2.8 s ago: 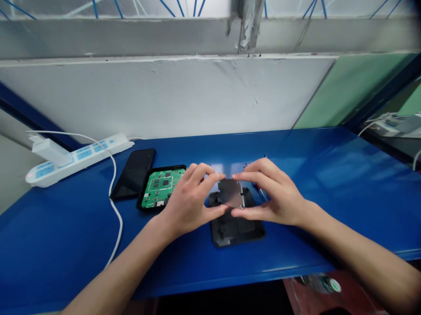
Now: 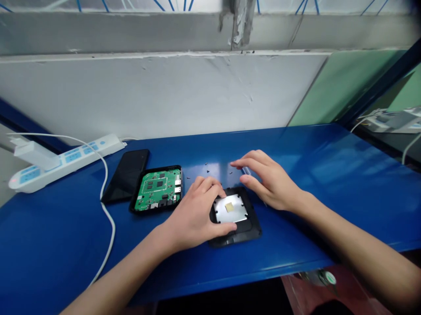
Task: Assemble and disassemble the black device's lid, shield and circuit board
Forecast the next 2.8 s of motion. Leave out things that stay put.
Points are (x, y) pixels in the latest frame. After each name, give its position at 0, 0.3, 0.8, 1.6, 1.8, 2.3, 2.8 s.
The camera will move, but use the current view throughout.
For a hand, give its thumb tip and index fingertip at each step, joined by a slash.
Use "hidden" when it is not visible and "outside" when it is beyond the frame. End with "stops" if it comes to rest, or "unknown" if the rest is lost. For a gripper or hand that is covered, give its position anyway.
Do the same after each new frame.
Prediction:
purple-handled screwdriver: (249, 175) (249, 175) (249, 175) (253, 160) (251, 161) (228, 168) (231, 171)
left hand: (233, 227)/(225, 205) (233, 227)/(226, 205) (232, 227)/(226, 204) (216, 190)/(219, 186) (203, 175)/(207, 176) (200, 170)/(203, 173) (203, 171)/(206, 175)
right hand: (240, 179)/(233, 168) (237, 172)/(235, 165) (243, 166)/(246, 157) (252, 158)/(247, 141) (257, 155)/(259, 137) (236, 173)/(246, 165) (232, 176)/(244, 168)

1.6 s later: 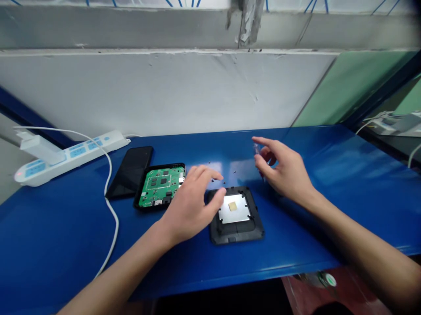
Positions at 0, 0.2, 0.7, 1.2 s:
purple-handled screwdriver: (259, 159) (259, 160) (234, 166) (237, 170)
left hand: (221, 188)/(223, 185) (209, 173)/(212, 174) (205, 168)/(208, 171) (208, 169)/(211, 173)
right hand: (257, 157)/(252, 140) (263, 154)/(265, 136) (241, 172)/(251, 164) (237, 175)/(249, 167)

